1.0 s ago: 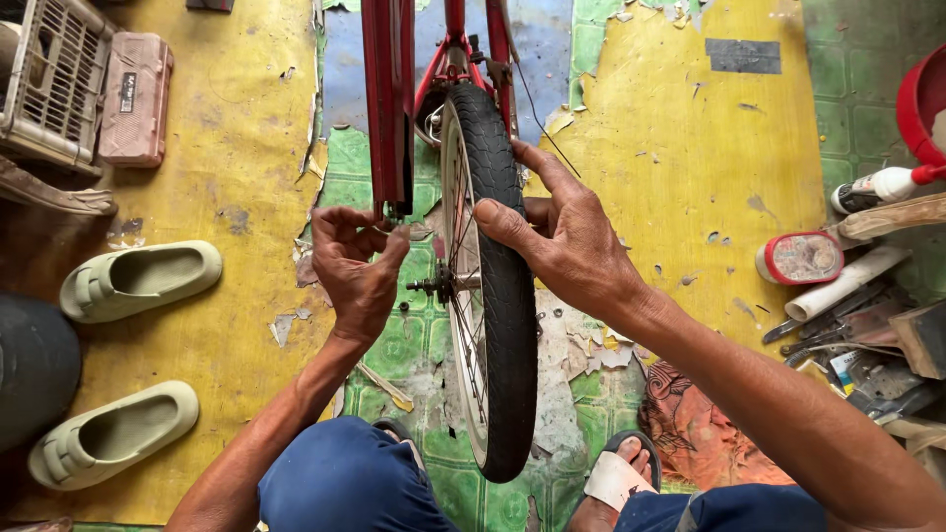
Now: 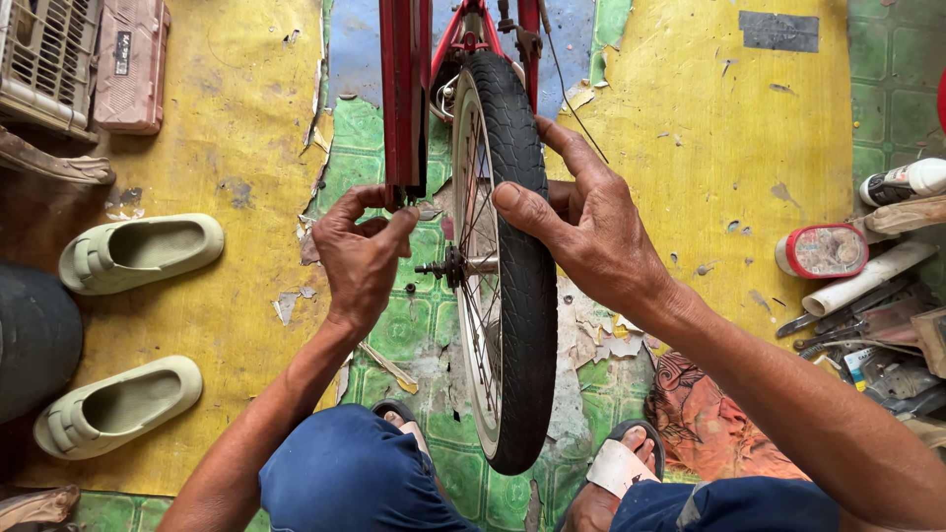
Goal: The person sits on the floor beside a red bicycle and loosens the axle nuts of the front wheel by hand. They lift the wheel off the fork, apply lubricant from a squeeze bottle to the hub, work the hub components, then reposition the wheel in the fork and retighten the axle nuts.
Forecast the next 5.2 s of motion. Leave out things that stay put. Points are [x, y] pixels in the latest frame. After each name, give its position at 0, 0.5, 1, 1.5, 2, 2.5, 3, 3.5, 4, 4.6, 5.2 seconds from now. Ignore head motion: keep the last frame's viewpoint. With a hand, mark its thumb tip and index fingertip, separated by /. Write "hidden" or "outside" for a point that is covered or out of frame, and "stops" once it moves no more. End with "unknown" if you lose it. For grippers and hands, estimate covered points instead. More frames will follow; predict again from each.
bicycle wheel with black tire and white rim: [503, 263] [505, 264] [506, 265] [506, 266] [505, 274] [512, 288] [486, 285] [445, 291] [458, 253] [470, 231] [491, 232]
dark metal bicycle chain: [402, 202] [406, 202] [391, 202] [398, 195] [408, 195] [412, 193] stops
left hand: [409, 211]/[397, 198] [412, 231]/[406, 219] [403, 227]/[386, 213] [404, 212]/[393, 204] [416, 217]/[401, 210] [419, 217]/[407, 206] [428, 216]/[415, 203] [422, 212]/[409, 200] [419, 213]/[408, 198] [414, 214]/[403, 201] [411, 207]/[402, 196]
right hand: [506, 199]/[541, 120] [507, 195]/[542, 118] [501, 199]/[538, 119] [505, 199]/[543, 121] [504, 217]/[536, 133] [586, 112]/[550, 89] [578, 124]/[548, 88] [438, 281]/[504, 159] [441, 158]/[509, 57] [425, 29]/outside outside

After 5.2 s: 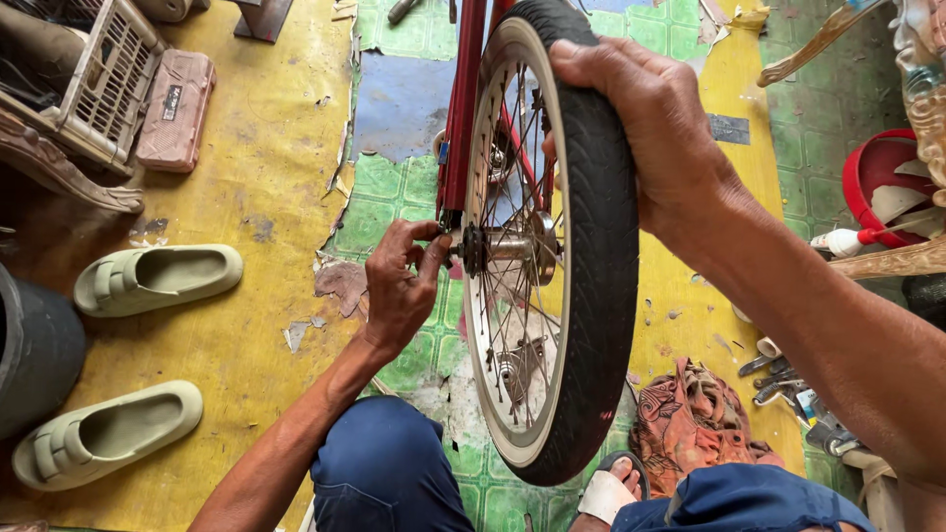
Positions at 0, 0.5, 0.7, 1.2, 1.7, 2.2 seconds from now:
right hand: [568, 52]/[555, 75] [575, 17]/[551, 63] [593, 22]/[566, 51] [576, 27]/[550, 65] [572, 35]/[550, 72] [578, 11]/[554, 45]

